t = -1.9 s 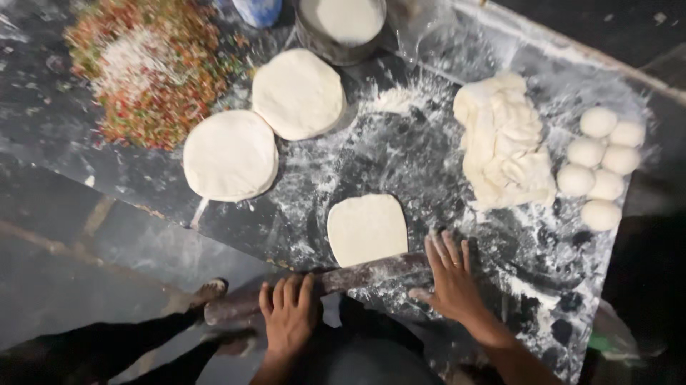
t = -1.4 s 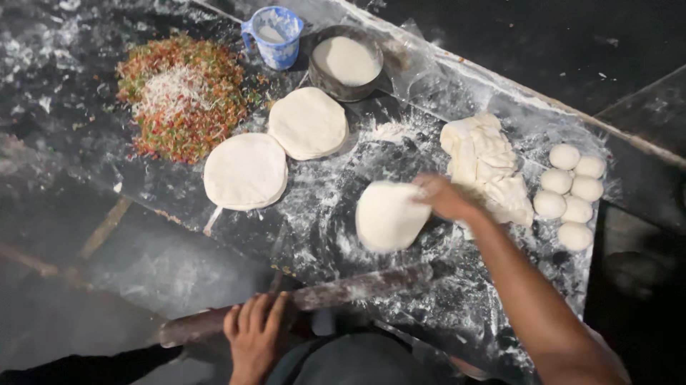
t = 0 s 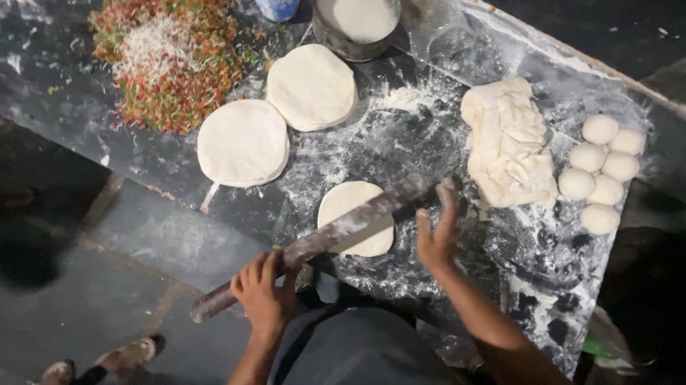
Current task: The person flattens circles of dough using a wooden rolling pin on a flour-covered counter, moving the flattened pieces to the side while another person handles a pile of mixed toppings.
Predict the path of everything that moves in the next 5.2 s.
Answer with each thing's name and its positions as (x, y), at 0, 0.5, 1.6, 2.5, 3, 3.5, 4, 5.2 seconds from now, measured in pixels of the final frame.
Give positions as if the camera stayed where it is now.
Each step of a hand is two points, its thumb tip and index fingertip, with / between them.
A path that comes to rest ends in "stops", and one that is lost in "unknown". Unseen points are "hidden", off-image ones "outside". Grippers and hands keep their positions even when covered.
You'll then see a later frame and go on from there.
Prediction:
dark wooden rolling pin: (316, 243) (301, 214) (301, 255) (344, 183) (341, 260) (360, 254) (359, 254) (334, 266)
flattened dough circle: (356, 218) (356, 218) (353, 190) (393, 200) (393, 224) (358, 186) (255, 143) (247, 149)
round dough ball: (599, 218) (599, 218) (599, 218) (599, 218) (599, 218) (599, 218) hidden (564, 171)
left hand: (295, 270)/(277, 251) (284, 187)/(240, 162) (258, 288)/(232, 268) (342, 159)/(324, 117) (324, 272)/(322, 248) (326, 263)/(329, 241) (333, 263)/(335, 240) (323, 281)/(317, 251)
right hand: (423, 205)/(444, 177) (359, 147)/(374, 110) (380, 215)/(372, 202) (423, 153)/(441, 118) (420, 217)/(433, 200) (365, 160)/(365, 146) (288, 127)/(291, 109) (543, 180)/(574, 160)

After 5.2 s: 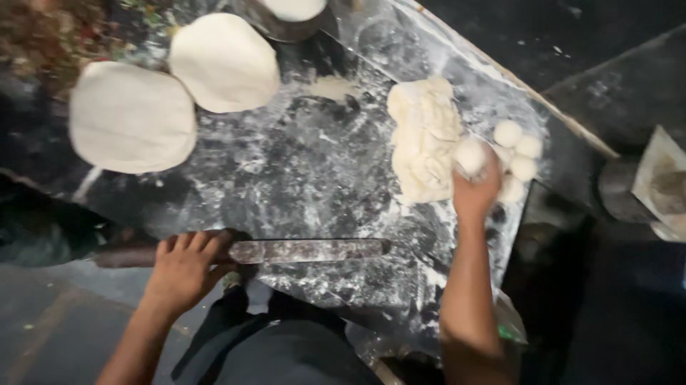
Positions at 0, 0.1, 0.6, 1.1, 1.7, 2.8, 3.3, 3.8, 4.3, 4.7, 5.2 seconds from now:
dark wooden rolling pin: (244, 252) (244, 252) (252, 247) (266, 244) (266, 236) (264, 235) (262, 234) (262, 232) (259, 233) (261, 230) (255, 238)
round dough ball: (469, 156) (412, 123) (349, 112) (361, 111) (357, 99) (353, 100) (352, 98) (354, 94) (351, 97) (352, 93) (370, 100)
left hand: (231, 268)/(225, 236) (230, 270)/(223, 240) (225, 263)/(216, 233) (232, 262)/(224, 235) (227, 255)/(220, 223) (223, 253)/(216, 219) (220, 253)/(212, 220) (223, 250)/(215, 220) (221, 252)/(212, 220) (223, 249)/(213, 217) (224, 255)/(214, 226)
right hand: (453, 166)/(479, 146) (401, 137)/(417, 110) (339, 128)/(350, 97) (348, 126)/(358, 99) (346, 111)/(359, 91) (343, 109)/(355, 87) (342, 107)/(355, 86) (342, 105)/(356, 84) (341, 107)/(355, 84) (340, 103)/(355, 82) (366, 92)/(378, 76)

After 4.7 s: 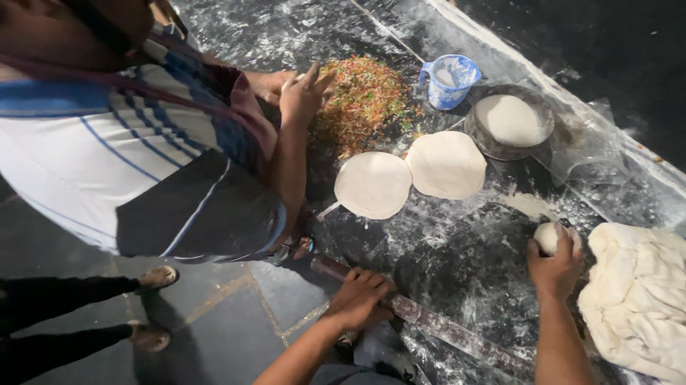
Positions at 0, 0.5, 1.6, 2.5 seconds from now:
dark wooden rolling pin: (427, 319) (420, 324) (397, 333) (511, 273)
round dough ball: (550, 237) (569, 250) outside outside
left hand: (389, 319)/(394, 288) (389, 324)/(392, 296) (375, 338)/(376, 304) (499, 303)/(505, 274)
right hand: (533, 243)/(556, 229) (568, 241)/(584, 231) outside outside

